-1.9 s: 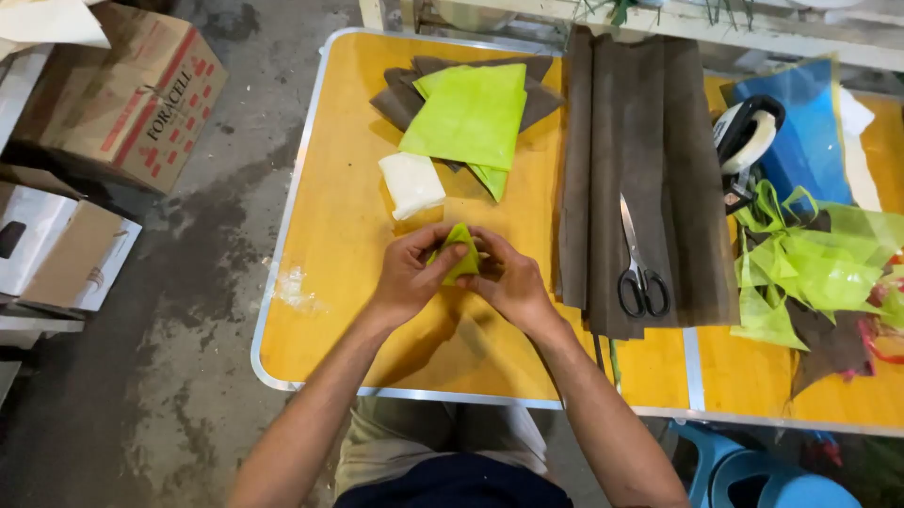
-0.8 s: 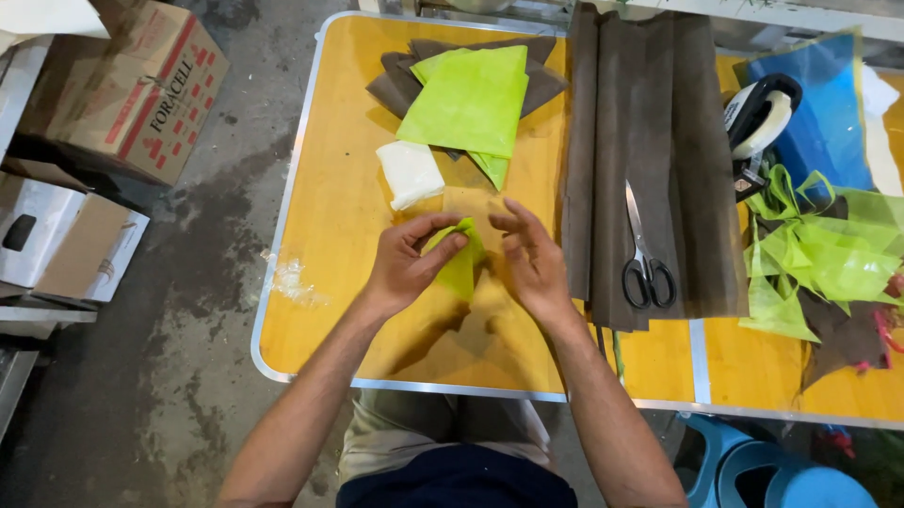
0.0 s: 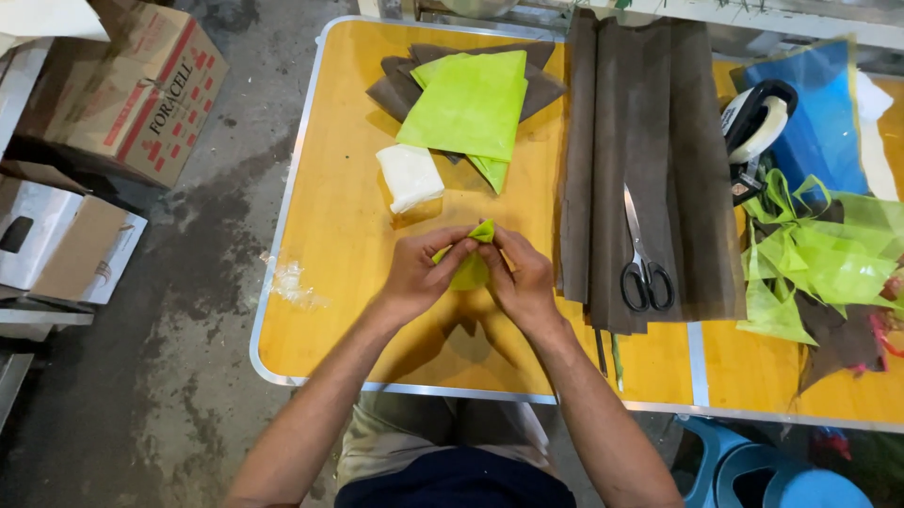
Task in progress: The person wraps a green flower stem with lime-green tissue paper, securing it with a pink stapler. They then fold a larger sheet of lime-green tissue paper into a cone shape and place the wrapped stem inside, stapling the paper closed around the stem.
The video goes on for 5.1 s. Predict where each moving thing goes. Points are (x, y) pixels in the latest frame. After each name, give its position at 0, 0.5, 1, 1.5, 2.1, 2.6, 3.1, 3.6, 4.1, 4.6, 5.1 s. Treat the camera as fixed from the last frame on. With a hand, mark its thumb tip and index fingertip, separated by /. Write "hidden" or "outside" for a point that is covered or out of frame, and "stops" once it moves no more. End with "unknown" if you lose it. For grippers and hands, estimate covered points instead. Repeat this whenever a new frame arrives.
folded lime-green paper cone: (470, 258) (471, 241) (485, 246) (455, 243) (473, 309) (453, 338) (499, 340) (517, 329) (498, 293) (467, 303) (478, 296)
pink stapler: (881, 343) (881, 343) (881, 343) (881, 343) (881, 343) (881, 343) (896, 345) outside (580, 241) (522, 255) (540, 256)
left hand: (475, 241)/(483, 237) (474, 247)/(474, 230) (464, 220)/(471, 210) (424, 202)/(438, 196) (467, 277)/(467, 253) (453, 293)/(454, 287) (503, 295)/(503, 295) (527, 287)/(524, 285) (504, 270)/(507, 268) (476, 272)/(479, 265) (484, 275)/(487, 269)
right hand: (481, 245)/(482, 219) (469, 260)/(481, 225) (479, 299)/(520, 215) (516, 273)/(514, 223) (614, 311)/(622, 288) (899, 353)/outside (889, 360)/outside outside (561, 273)/(574, 218) (501, 287)/(509, 230) (512, 290)/(525, 228)

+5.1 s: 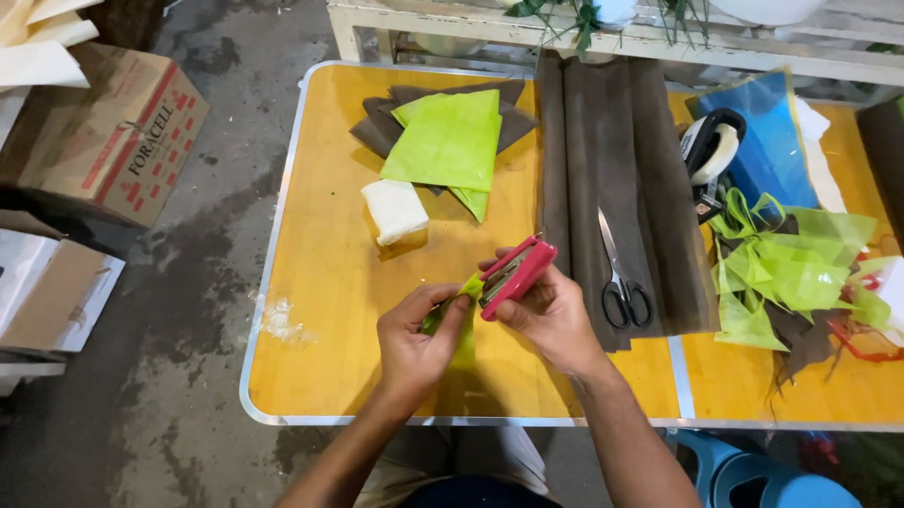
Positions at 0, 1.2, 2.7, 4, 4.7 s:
folded lime-green paper cone: (460, 317) (467, 321) (464, 322) (464, 312) (445, 285)
pink stapler: (517, 277) (517, 285) (511, 289) (635, 240) (633, 246)
left hand: (465, 297)/(467, 291) (474, 314)/(473, 310) (472, 320)/(473, 315) (462, 314)/(463, 312) (425, 268)/(445, 263)
right hand: (493, 310)/(501, 250) (493, 318)/(501, 266) (487, 321)/(494, 278) (625, 261)/(650, 237) (460, 300)/(474, 272)

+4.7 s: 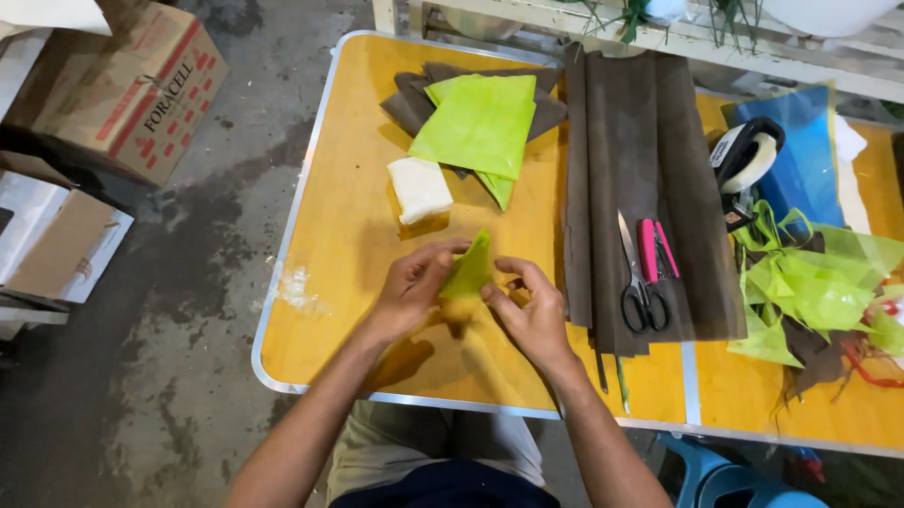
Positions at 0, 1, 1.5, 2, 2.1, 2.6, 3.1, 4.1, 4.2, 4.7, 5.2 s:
folded lime-green paper cone: (470, 271) (482, 284) (485, 245) (499, 220) (497, 224) (491, 237) (500, 225) (465, 237) (465, 239) (489, 240) (480, 236)
floral foam block wrapped in cream paper: (420, 190) (433, 210) (494, 181) (517, 158) (513, 162) (517, 173) (517, 164) (481, 177) (482, 179) (500, 186) (500, 191)
left hand: (454, 251)/(473, 249) (435, 227)/(378, 181) (468, 191)/(470, 143) (503, 191)/(500, 120) (499, 191)/(497, 125) (515, 204)/(509, 137) (516, 201)/(503, 125) (478, 207)/(464, 154) (478, 207)/(465, 156) (495, 219)/(487, 162) (498, 221)/(488, 168)
right hand: (482, 288)/(499, 261) (494, 277)/(496, 273) (499, 230)/(495, 235) (517, 204)/(508, 213) (515, 206)/(508, 214) (507, 216)/(504, 227) (528, 211)/(526, 200) (472, 253)/(490, 217) (471, 254)/(492, 215) (462, 262)/(490, 212) (470, 243)/(487, 249)

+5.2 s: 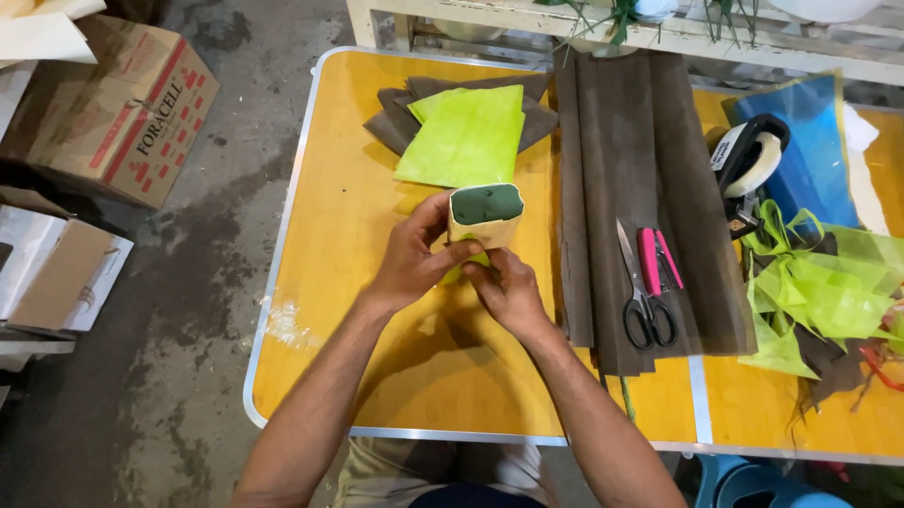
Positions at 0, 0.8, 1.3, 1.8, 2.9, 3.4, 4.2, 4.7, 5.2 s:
floral foam block wrapped in cream paper: (484, 216) (490, 219) (491, 221) (488, 219) (486, 219) (486, 219) (483, 214) (489, 216) (457, 204)
left hand: (484, 248)/(470, 192) (485, 257)/(472, 197) (485, 258)/(472, 199) (486, 256)/(474, 198) (486, 252)/(471, 197) (487, 256)/(474, 204) (486, 249)/(469, 194) (488, 252)/(474, 195) (448, 203)/(433, 188)
right hand: (459, 268)/(476, 273) (454, 279)/(478, 275) (452, 271)/(480, 279) (451, 274)/(485, 282) (457, 272)/(483, 280) (468, 269)/(488, 283) (471, 262)/(475, 255) stops

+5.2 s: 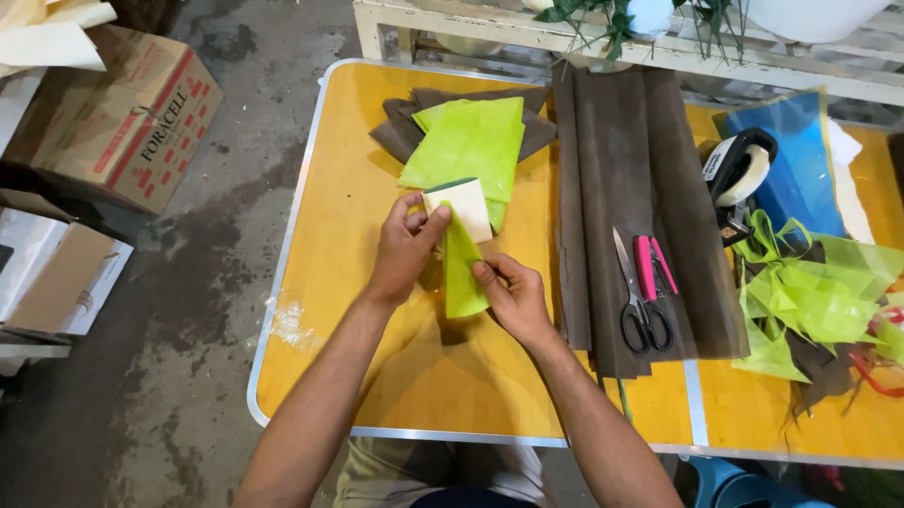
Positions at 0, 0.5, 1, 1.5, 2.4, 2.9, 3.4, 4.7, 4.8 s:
folded lime-green paper cone: (462, 271) (480, 265) (471, 270) (461, 253) (498, 268) (471, 264) (478, 310) (484, 299) (482, 299)
floral foam block wrapped in cream paper: (460, 209) (437, 237) stops
pile of lime-green paper scraps: (812, 294) (812, 294) (812, 294) (812, 294) (812, 294) (812, 294) (873, 300) (866, 288) (866, 287)
left hand: (452, 207)/(438, 194) (437, 225)/(424, 209) (473, 230)/(470, 235) (441, 214)/(443, 222) (502, 263)/(500, 261) (452, 254)/(452, 242) (466, 289)/(465, 283) (466, 273)/(470, 286) (466, 274)/(468, 282)
right hand: (475, 264)/(470, 273) (499, 253)/(490, 265) (488, 256)/(479, 266) (493, 274)/(506, 227) (535, 251)/(542, 226) (738, 249)/(737, 235) (797, 290)/(790, 281) (764, 252)/(778, 262) (768, 255)/(776, 265)

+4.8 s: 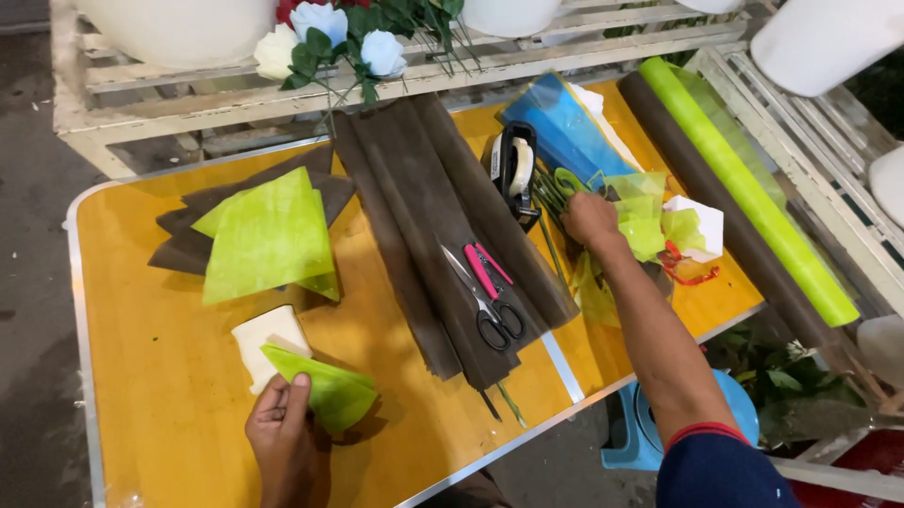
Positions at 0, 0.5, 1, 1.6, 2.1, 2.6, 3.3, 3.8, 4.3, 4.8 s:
folded lime-green paper cone: (331, 391) (327, 392) (323, 395) (336, 393) (313, 354) (300, 356) (317, 377) (294, 405) (256, 408) (295, 404)
green flower stem: hidden (596, 138) (586, 184) (588, 195) (446, 336) (362, 420) (388, 414) (381, 419) (373, 428) (387, 428)
pile of lime-green paper scraps: (627, 226) (592, 250) stops
left hand: (303, 376)/(309, 381) (300, 378)/(310, 377) (298, 380)/(304, 392) (313, 377)/(323, 371) (266, 350)/(278, 333) (293, 355)/(284, 365) (271, 360)/(290, 359) (264, 384)/(273, 373) (214, 387)/(237, 381) (276, 386)/(293, 371)
right hand: (568, 216)/(576, 223) (589, 150)/(583, 152) (587, 183)/(584, 154) (586, 197)/(583, 189) (439, 358)/(439, 336) (370, 437)/(360, 409) (368, 417)/(366, 410) (362, 421)/(356, 407) (348, 431)/(345, 415) (360, 427)/(352, 416)

